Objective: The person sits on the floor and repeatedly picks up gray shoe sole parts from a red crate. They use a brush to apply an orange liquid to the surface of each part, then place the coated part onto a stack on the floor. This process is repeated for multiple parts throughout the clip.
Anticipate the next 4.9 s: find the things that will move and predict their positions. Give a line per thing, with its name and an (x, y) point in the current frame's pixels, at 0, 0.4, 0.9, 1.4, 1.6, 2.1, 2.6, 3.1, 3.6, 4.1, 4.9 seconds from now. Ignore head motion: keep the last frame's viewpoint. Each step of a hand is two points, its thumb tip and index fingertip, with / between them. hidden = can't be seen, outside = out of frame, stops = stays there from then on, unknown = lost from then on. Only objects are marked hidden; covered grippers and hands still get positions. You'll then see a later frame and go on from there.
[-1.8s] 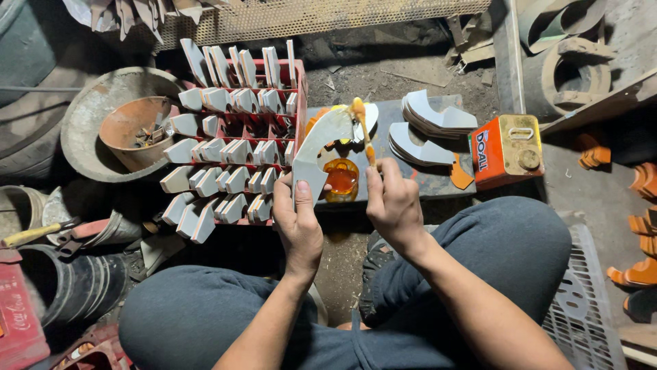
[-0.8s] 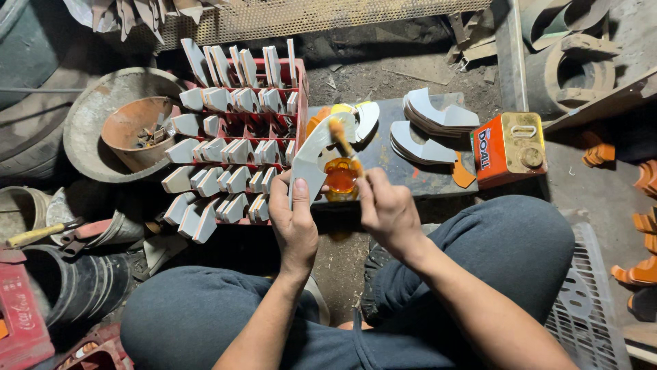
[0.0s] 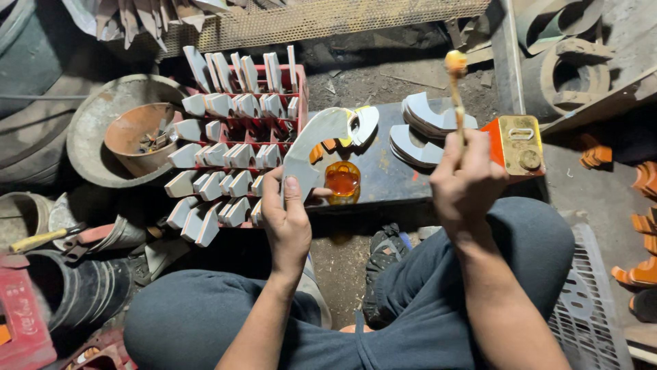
orange toothbrush: (459, 105) (402, 124) (356, 172) (365, 159) (349, 177) (369, 153) (368, 156) (349, 182) (365, 165) (388, 145) (395, 148)
gray curved sole piece: (304, 146) (326, 145) (330, 141) (325, 147) (327, 144) (331, 147) (330, 148) (331, 153) (327, 163) (327, 169) (329, 181)
left hand: (290, 176)/(299, 169) (318, 180)/(302, 164) (320, 183)/(293, 147) (313, 183)/(287, 148) (314, 183)/(287, 146) (318, 185)/(292, 146) (316, 184)/(289, 146) (305, 183)/(282, 145) (298, 184)/(277, 148) (293, 186)/(276, 156) (288, 191)/(273, 170)
right hand: (454, 135)/(458, 138) (415, 162)/(408, 159) (380, 194)/(378, 190) (384, 189)/(383, 185) (377, 198)/(375, 194) (387, 183)/(386, 181) (389, 186)/(387, 186) (379, 200)/(379, 198) (392, 187)/(390, 186) (408, 174)/(408, 172) (420, 174)/(417, 171)

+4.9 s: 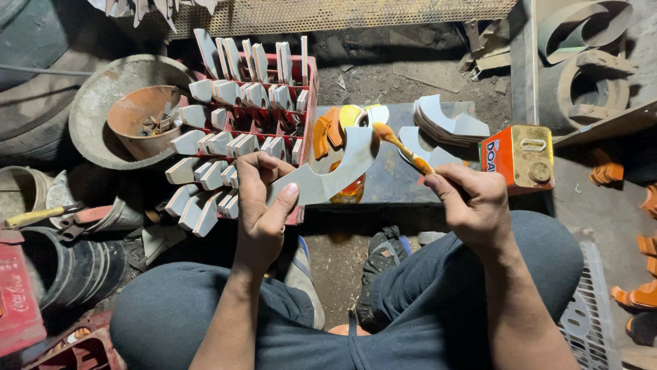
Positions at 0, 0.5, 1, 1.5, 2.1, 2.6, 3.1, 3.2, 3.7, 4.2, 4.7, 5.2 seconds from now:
orange toothbrush: (406, 151) (393, 172) (380, 182) (399, 154) (386, 175) (403, 151) (414, 144) (386, 173) (359, 189) (358, 184) (456, 113) (449, 136)
gray curved sole piece: (335, 181) (335, 186) (333, 192) (337, 190) (329, 185) (327, 182) (330, 183) (329, 183) (325, 173) (322, 170) (305, 178) (212, 96)
left hand: (292, 188)/(278, 166) (291, 192)/(275, 169) (292, 195)/(277, 175) (293, 196)/(276, 177) (283, 191)/(264, 171) (280, 189)/(260, 170) (283, 190)/(263, 173) (284, 189)/(264, 172) (284, 184)/(265, 169) (284, 183)/(265, 167) (258, 176)/(244, 155) (192, 88)/(195, 75)
right hand: (430, 181)/(427, 178) (422, 195)/(420, 191) (416, 200)/(412, 199) (426, 183)/(422, 182) (418, 193)/(416, 189) (426, 179)/(425, 176) (430, 176)/(427, 172) (418, 191)/(413, 187) (391, 212)/(390, 209) (388, 205)/(387, 205) (468, 147)/(468, 148) (467, 169)/(467, 162)

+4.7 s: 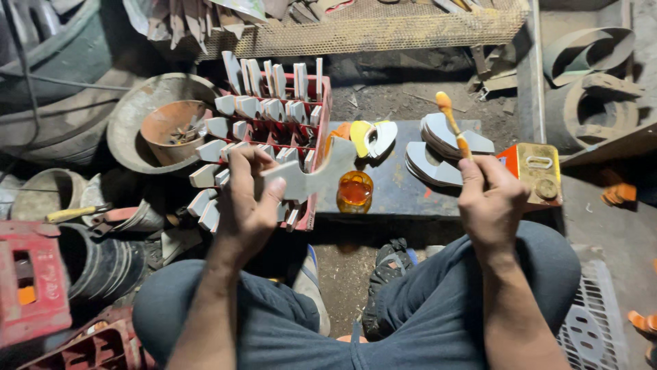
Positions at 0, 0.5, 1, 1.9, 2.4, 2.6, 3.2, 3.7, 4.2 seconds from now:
orange toothbrush: (455, 128) (448, 149) (420, 153) (409, 153) (407, 157) (403, 161) (400, 161) stops
gray curved sole piece: (316, 182) (238, 110) (245, 112) (239, 108) stops
left hand: (275, 179)/(264, 160) (222, 104)/(226, 93) (238, 119)/(235, 116) (227, 119)/(231, 121) (224, 121)/(228, 123) (231, 122)/(235, 126) (230, 123)/(234, 124) (237, 126)/(240, 129) (237, 126)/(239, 128)
right hand: (466, 159)/(467, 160) (465, 179)/(465, 173) (438, 180)/(441, 175) (426, 179)/(430, 176) (425, 185)/(428, 178) (422, 186)/(425, 181) stops

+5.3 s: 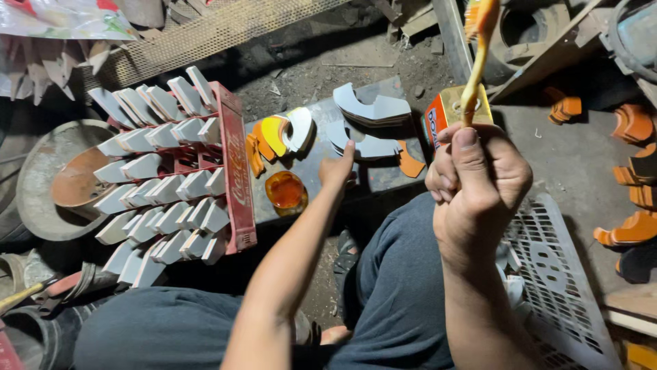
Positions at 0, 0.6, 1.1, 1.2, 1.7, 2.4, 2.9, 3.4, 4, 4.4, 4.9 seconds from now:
orange toothbrush: (475, 74) (466, 73) (293, 183) (278, 199) (280, 202) (257, 182) (253, 167) (256, 179) (216, 190) (215, 182) (210, 187)
gray curved sole piece: (356, 147) (335, 162) (112, 211) (96, 220) (84, 225) (5, 263) outside (4, 248) (142, 192) (136, 184) (127, 187)
left hand: (357, 137)/(350, 168) (327, 154)/(332, 162) (136, 206)/(185, 182) (119, 215)/(181, 193) (98, 223)/(168, 213) (68, 245)/(125, 218) (43, 254)/(114, 231) (88, 245)/(139, 231) (167, 214)/(192, 216) (161, 210)/(188, 214) (157, 216)/(183, 215)
right hand: (471, 127)/(447, 145) (467, 130)/(446, 146) (309, 198)/(325, 202) (301, 218)/(303, 214) (293, 208)/(298, 207) (278, 215)/(291, 219) (274, 200)/(286, 203) (270, 202)/(284, 204) (250, 215)/(249, 207) (243, 209)/(243, 203) (241, 210)/(243, 209)

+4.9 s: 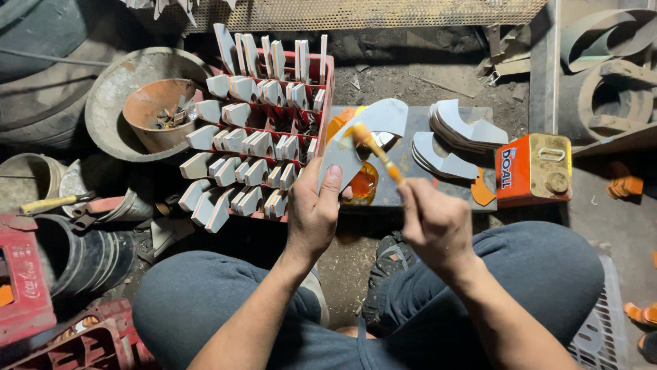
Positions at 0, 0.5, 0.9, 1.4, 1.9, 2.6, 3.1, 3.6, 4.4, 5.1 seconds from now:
orange toothbrush: (382, 156) (385, 149) (361, 162) (406, 128) (380, 143) (390, 138) (403, 130) (391, 138) (406, 131) (388, 141)
left hand: (335, 166)/(344, 174) (337, 166)/(346, 170) (336, 169)/(345, 170) (334, 170)/(342, 167) (330, 174)/(342, 179) (333, 177)/(346, 183) stops
right hand: (408, 186)/(408, 185) (400, 186)/(400, 185) (391, 187)/(391, 186) (409, 171)/(404, 174) (401, 175)/(401, 177) (405, 170)/(403, 175) (405, 169)/(404, 171) (406, 169)/(403, 173) (413, 164)/(411, 168) (404, 174)/(404, 175)

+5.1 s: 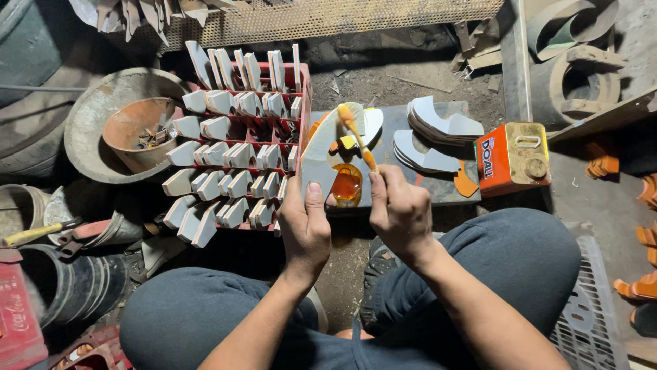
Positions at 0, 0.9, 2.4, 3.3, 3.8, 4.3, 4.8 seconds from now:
orange toothbrush: (360, 141) (442, 104) (361, 171) (376, 152) (369, 163) (401, 141) (402, 159)
gray curved sole piece: (320, 144) (325, 136) (338, 133) (340, 141) (340, 151) (341, 162) (338, 169)
left hand: (313, 182)/(324, 180) (318, 180)/(322, 159) (316, 183)/(302, 157) (315, 188)/(307, 164) (310, 192)/(303, 165) (303, 200)/(297, 171) (297, 207)/(293, 181)
right hand: (378, 172)/(379, 173) (445, 136)/(448, 142) (388, 194)/(389, 194) (392, 185)/(391, 186) (395, 187)/(394, 188) (423, 171)/(422, 174) (428, 176)/(425, 174)

